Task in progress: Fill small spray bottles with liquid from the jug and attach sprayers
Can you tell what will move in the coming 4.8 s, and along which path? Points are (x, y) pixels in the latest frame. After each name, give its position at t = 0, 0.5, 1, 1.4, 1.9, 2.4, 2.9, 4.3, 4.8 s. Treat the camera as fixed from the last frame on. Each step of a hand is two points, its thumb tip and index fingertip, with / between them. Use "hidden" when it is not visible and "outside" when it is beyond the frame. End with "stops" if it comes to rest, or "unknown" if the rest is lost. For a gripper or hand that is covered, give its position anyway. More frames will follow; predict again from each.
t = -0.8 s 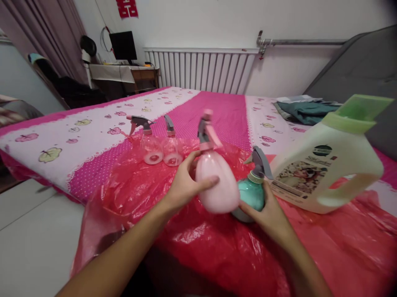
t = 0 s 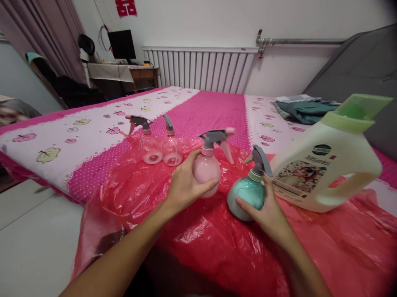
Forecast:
pink spray bottle with foamy liquid: (206, 172) (210, 180) (216, 193) (209, 177) (206, 181) (205, 181) (205, 181) (217, 187) (214, 194)
green spray bottle: (246, 197) (246, 197) (246, 197) (248, 196) (257, 204) (254, 201) (256, 199) (265, 203) (261, 203)
left hand: (218, 180)/(206, 153) (221, 179)/(209, 151) (228, 189)/(224, 162) (213, 164)/(211, 157) (214, 172)/(203, 156) (212, 174)/(203, 158) (214, 176)/(204, 155) (201, 157)/(208, 165) (212, 171)/(208, 159)
right hand: (236, 196)/(254, 173) (235, 197)/(254, 173) (235, 197)/(251, 174) (236, 195)/(250, 177) (262, 191)/(256, 180) (259, 189)/(259, 182) (255, 187)/(258, 183) (277, 177)/(258, 176) (273, 176)/(258, 177)

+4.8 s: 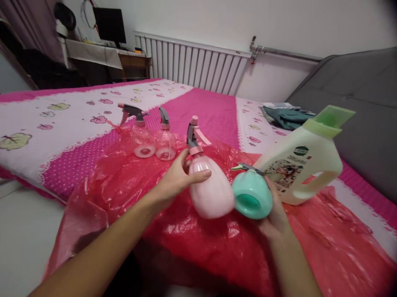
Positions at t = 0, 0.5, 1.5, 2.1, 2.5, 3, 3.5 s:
pink spray bottle with foamy liquid: (210, 187) (194, 166) (198, 162) stops
green spray bottle: (251, 195) (240, 193) (231, 187) (230, 187) (226, 184) (230, 183) (230, 177)
clear pink bottle: (165, 145) (165, 145) (163, 142) (173, 153) (169, 154) (166, 196) (190, 221)
grey and pink sprayer head with tube: (164, 117) (164, 117) (160, 118) (174, 130) (162, 125) (172, 141) (211, 176)
left hand: (211, 164)/(204, 154) (205, 165)/(189, 141) (168, 145)/(166, 130) (171, 145)/(166, 132) (168, 140)/(167, 135) (168, 165)/(176, 163) (206, 205)/(217, 191)
right hand: (261, 172)/(248, 173) (252, 176)/(244, 174) (226, 182)/(238, 172) (225, 182)/(236, 173) (223, 178)/(234, 168) (222, 187)/(236, 171) (223, 181)/(244, 166)

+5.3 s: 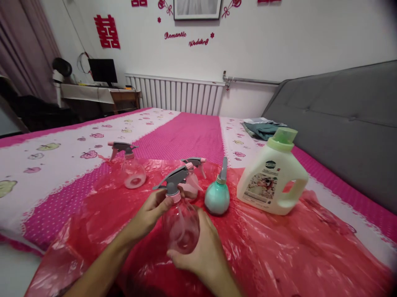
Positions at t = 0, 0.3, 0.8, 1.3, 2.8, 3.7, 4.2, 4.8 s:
clear pink bottle: (183, 226) (182, 228) (181, 235) (187, 227) (180, 225) (194, 209) (204, 204) (203, 207)
grey and pink sprayer head with tube: (175, 180) (175, 181) (164, 192) (158, 188) (143, 180) (132, 177) (88, 180) (125, 187)
left hand: (173, 196)/(181, 193) (173, 197)/(183, 193) (173, 207)/(185, 203) (176, 191)/(181, 203) (165, 189)/(161, 202) (150, 170)/(162, 177) (115, 171)/(122, 172) (127, 181)/(128, 187)
right hand: (170, 251)/(187, 207) (171, 251)/(189, 211) (178, 256)/(185, 211) (180, 252)/(192, 207) (190, 252)/(193, 201) (194, 225)/(205, 200) (201, 220)/(215, 196) (198, 223)/(216, 198)

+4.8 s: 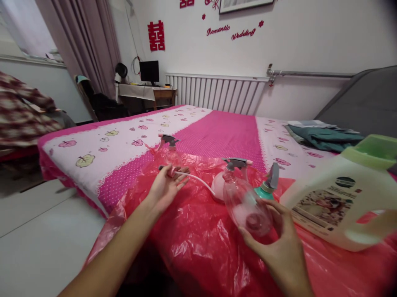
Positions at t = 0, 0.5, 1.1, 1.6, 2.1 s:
clear pink bottle: (246, 207) (246, 207) (238, 206) (240, 203) (230, 204)
grey and pink sprayer head with tube: (172, 172) (170, 170) (177, 174) (187, 175) (187, 175)
left hand: (172, 167)/(175, 172) (170, 164)/(179, 171) (186, 179)/(173, 187) (242, 208)/(228, 178) (234, 218)/(230, 187)
right hand: (241, 222)/(261, 201) (241, 222)/(261, 201) (233, 224)/(251, 202) (230, 221)/(247, 197) (377, 217)/(372, 208)

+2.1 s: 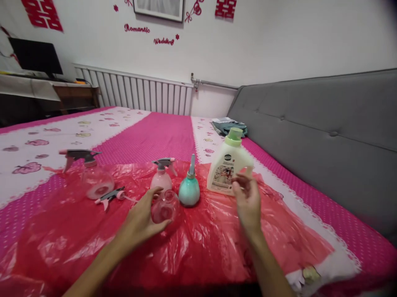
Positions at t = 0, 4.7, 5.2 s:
pale green detergent jug: (230, 167) (234, 186) (241, 196)
left hand: (170, 219)/(164, 193) (236, 196)/(227, 202) (247, 190)/(220, 183)

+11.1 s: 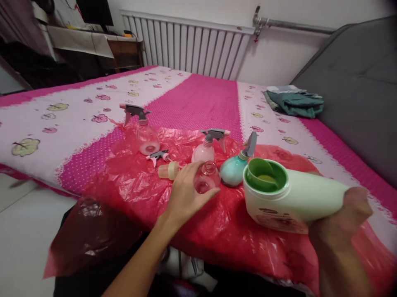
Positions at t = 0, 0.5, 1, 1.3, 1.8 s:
clear pink bottle: (207, 179) (212, 194) stops
pale green detergent jug: (295, 198) (309, 199) (311, 203) (302, 199) hidden
left hand: (216, 187)/(206, 163) (215, 204)/(212, 177) (217, 204)/(213, 177) stops
right hand: (347, 183)/(318, 192) (370, 192)/(312, 183) (334, 197)/(310, 193) (315, 196)/(301, 186) unknown

